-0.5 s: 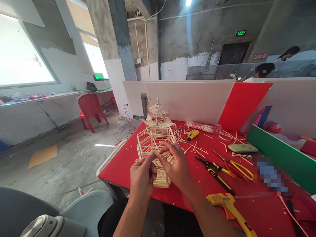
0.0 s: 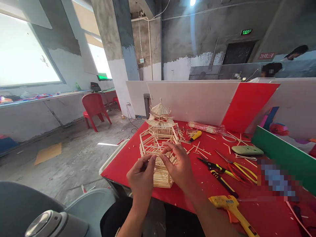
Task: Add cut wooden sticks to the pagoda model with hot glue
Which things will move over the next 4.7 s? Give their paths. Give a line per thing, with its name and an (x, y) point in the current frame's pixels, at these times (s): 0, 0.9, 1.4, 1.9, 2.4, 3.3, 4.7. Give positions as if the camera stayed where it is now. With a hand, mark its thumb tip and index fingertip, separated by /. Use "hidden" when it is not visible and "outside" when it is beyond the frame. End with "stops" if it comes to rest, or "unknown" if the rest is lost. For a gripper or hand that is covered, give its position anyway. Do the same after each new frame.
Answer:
black and yellow cutting pliers: (215, 169) (215, 169) (215, 169) (215, 169) (215, 169) (215, 169) (208, 188)
short wooden stick: (157, 155) (158, 154) (157, 153) (156, 153) (156, 152) (184, 182) (185, 206)
left hand: (154, 156)/(152, 156) (152, 151)/(153, 153) (152, 151)/(154, 153) (151, 151)/(153, 154) (151, 151)/(153, 153) (186, 193)/(183, 192) (190, 215)/(187, 212)
right hand: (161, 154)/(162, 144) (162, 155)/(165, 142) (234, 206)/(240, 205) (242, 222)/(234, 208) (240, 219)/(234, 211) (224, 179)/(224, 170) (185, 195)/(186, 184)

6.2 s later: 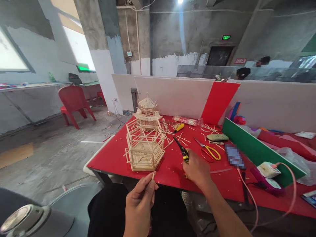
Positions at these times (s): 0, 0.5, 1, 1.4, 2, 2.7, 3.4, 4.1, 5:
scissors with red and yellow handles: (206, 148) (207, 147) (206, 148) (210, 136) (173, 183) (159, 190) (150, 195) (149, 202) (150, 203)
short wooden stick: (153, 178) (163, 172) (168, 170) (172, 165) (159, 168) (146, 182) (139, 186) (137, 186) (136, 191)
left hand: (157, 182)/(154, 174) (166, 174)/(163, 170) (172, 173)/(169, 168) (176, 168)/(173, 163) (164, 173)/(162, 167) (151, 183)/(149, 182) (143, 188)/(142, 189) (141, 192)/(142, 187) (141, 194)/(141, 197)
right hand: (185, 162)/(185, 153) (207, 151)/(209, 149) (204, 150)/(206, 147) (207, 139)/(214, 131) (170, 196)/(171, 173) (157, 203)/(158, 177) (154, 211)/(152, 182) (153, 216)/(144, 191) (153, 220)/(148, 187)

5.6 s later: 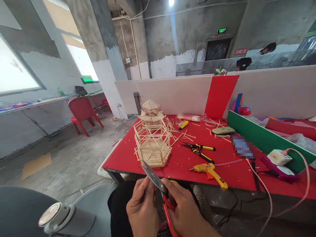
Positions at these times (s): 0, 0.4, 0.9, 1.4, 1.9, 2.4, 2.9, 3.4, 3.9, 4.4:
yellow hot glue gun: (209, 170) (209, 170) (209, 170) (209, 170) (210, 162) (174, 130) (171, 128) (169, 128) (172, 119) (174, 120)
scissors with red and yellow handles: (163, 191) (163, 190) (190, 154) (211, 138) (207, 139) stops
short wooden stick: (150, 180) (148, 184) (154, 174) (164, 155) (152, 152) (157, 145) (150, 137) (147, 134) stops
left hand: (156, 183)/(152, 179) (154, 186)/(153, 185) (156, 178)/(152, 175) (163, 157)/(162, 156) (154, 151)/(150, 152) (155, 146)/(153, 147) (149, 135)/(150, 143) (149, 133)/(149, 141) stops
right hand: (169, 206)/(159, 180) (169, 208)/(160, 180) (189, 157)/(189, 146) (211, 143)/(213, 146) (212, 173)/(211, 174) (157, 142)/(159, 142) (156, 137)/(159, 138) (156, 136)/(160, 137) (169, 132)/(172, 133) (169, 131)/(177, 134)

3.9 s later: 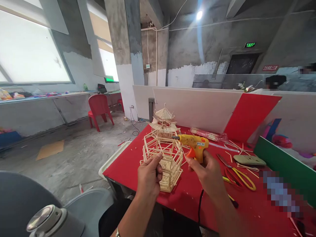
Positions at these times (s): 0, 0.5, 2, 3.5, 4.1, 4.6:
yellow hot glue gun: (197, 144) (205, 146) (163, 138) (191, 140) stops
right hand: (187, 156)/(191, 156) (189, 156)/(197, 161) (174, 147)/(174, 140) (201, 149)/(202, 141) (200, 150)/(200, 142) (202, 150)/(200, 145)

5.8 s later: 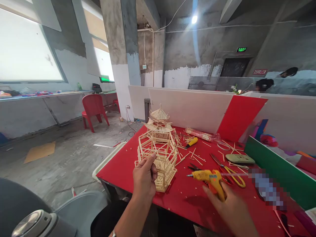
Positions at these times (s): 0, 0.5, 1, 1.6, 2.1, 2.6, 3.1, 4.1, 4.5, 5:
yellow hot glue gun: (212, 179) hidden hidden (217, 202) stops

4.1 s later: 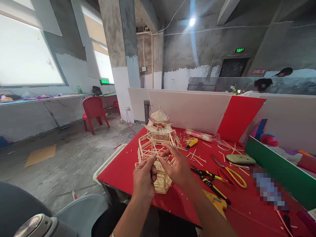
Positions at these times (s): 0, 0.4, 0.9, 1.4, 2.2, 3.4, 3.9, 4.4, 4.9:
left hand: (158, 154)/(155, 161) (157, 155)/(155, 161) (156, 156)/(156, 162) (155, 156)/(154, 164) (155, 157)/(154, 162) (155, 157)/(155, 161) (154, 157)/(154, 161) (148, 174)/(148, 182) (152, 199)/(153, 216)
right hand: (162, 158)/(161, 144) (162, 158)/(161, 144) (162, 158)/(161, 144) (162, 158)/(161, 145) (162, 159)/(161, 145) (162, 159)/(161, 145) (161, 161)/(163, 145) (183, 178)/(183, 181) (173, 200)/(165, 205)

